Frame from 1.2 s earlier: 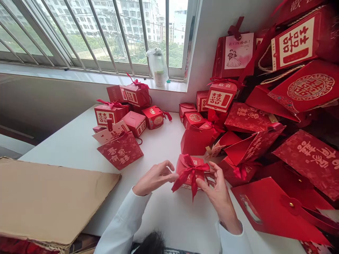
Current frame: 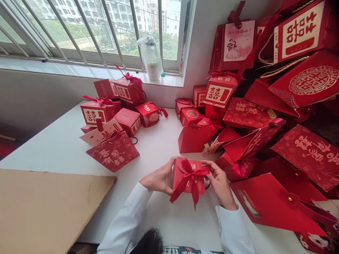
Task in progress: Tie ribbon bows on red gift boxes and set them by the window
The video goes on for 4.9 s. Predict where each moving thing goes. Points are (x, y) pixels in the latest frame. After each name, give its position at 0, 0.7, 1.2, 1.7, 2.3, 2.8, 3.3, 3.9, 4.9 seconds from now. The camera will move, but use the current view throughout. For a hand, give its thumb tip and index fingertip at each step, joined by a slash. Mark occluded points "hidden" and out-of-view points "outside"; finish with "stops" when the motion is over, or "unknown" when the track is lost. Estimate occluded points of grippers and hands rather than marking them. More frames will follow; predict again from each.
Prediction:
red gift box with ribbon bow: (189, 177) (184, 172) (185, 169) (186, 172) (188, 171) (183, 168) stops
left hand: (181, 201)/(186, 159) (173, 196)/(179, 154) (178, 191)/(178, 151) (179, 163)/(179, 159) (177, 160)/(181, 156) (164, 153)/(168, 147) (184, 188)/(174, 145) (175, 188)/(167, 166) (183, 159)/(178, 146)
right hand: (204, 169)/(200, 162) (210, 170)/(208, 163) (190, 185)/(197, 156) (194, 180)/(195, 166) (198, 181)/(199, 166) (188, 183)/(195, 160) (183, 187)/(188, 160) (182, 185)/(190, 161) (181, 184)/(188, 160)

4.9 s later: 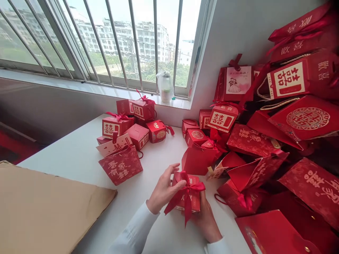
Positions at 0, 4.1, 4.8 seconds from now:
red gift box with round gold emblem: (195, 138) (195, 138) (187, 128)
left hand: (185, 179)/(182, 165) (192, 132)/(190, 130) (187, 131)/(182, 118)

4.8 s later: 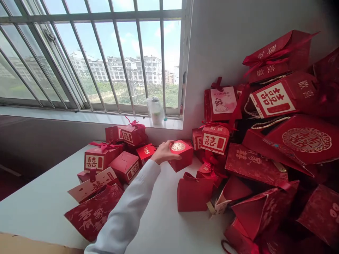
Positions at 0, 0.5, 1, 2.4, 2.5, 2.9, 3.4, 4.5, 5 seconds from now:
red gift box with round gold emblem: (180, 155) (155, 239) outside (179, 252) (178, 253) outside (177, 252) outside outside
left hand: (180, 159)/(175, 143) outside/(149, 214) outside (175, 248)/outside (176, 252)/outside (140, 218)/(143, 230) (154, 243)/(156, 233) (161, 243)/(169, 253) outside

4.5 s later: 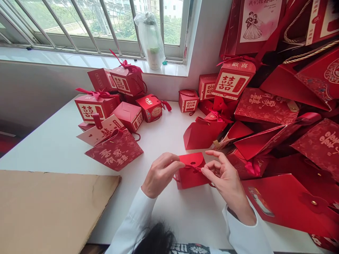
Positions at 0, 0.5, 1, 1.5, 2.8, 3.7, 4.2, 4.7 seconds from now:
red gift box with round gold emblem: (192, 171) (195, 184) (194, 184) (196, 185) (191, 154) (189, 149) (188, 147) (178, 141)
plain red tapered gift box: (200, 135) (200, 135) (200, 135) (200, 135) (200, 135) (179, 110) (167, 99) (169, 97)
left hand: (178, 164)/(185, 169) (176, 185)/(186, 181) (185, 180)/(178, 184) (190, 183)/(189, 189) (188, 148)/(186, 153) unknown
right hand: (202, 166)/(205, 155) (208, 175)/(207, 161) (208, 177)/(205, 163) (209, 177)/(208, 162) (200, 141)/(198, 133) (185, 103)/(184, 101) (161, 88)/(165, 85) (184, 131)/(183, 129)

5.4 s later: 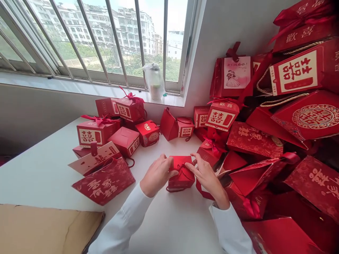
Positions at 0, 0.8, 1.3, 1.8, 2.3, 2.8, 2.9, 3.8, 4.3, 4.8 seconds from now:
red gift box with round gold emblem: (181, 173) (180, 185) stops
left hand: (176, 170)/(172, 171) (176, 172)/(169, 177) (184, 180)/(172, 185) (184, 180)/(172, 184) (186, 172)/(174, 176) (182, 172)/(171, 177) (183, 172)/(169, 178) (182, 174)/(171, 180) (185, 175)/(179, 180) (178, 180)/(171, 183)
right hand: (188, 162)/(189, 156) (193, 179)/(190, 175) (190, 188)/(188, 177) (191, 184)/(188, 171) (189, 172)/(187, 161) (193, 172)/(190, 158) stops

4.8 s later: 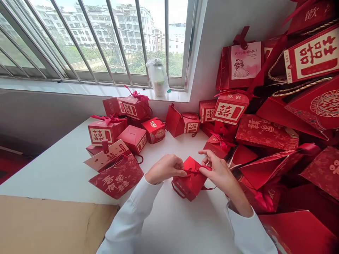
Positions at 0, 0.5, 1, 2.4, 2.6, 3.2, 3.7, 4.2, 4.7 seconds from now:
left hand: (186, 174)/(180, 177) (193, 170)/(187, 174) (203, 170)/(202, 170) (198, 167)/(194, 172) (198, 163)/(196, 167) (190, 170)/(184, 173) (188, 168)/(178, 172) (186, 168)/(177, 173) (201, 169)/(202, 167)
right hand: (202, 167)/(197, 154) (201, 164)/(196, 155) (200, 164)/(197, 157) (201, 169)/(197, 161) (202, 168)/(200, 160) (203, 168)/(200, 162) (199, 166)/(196, 157) (200, 166)/(197, 158) (201, 167)/(198, 159)

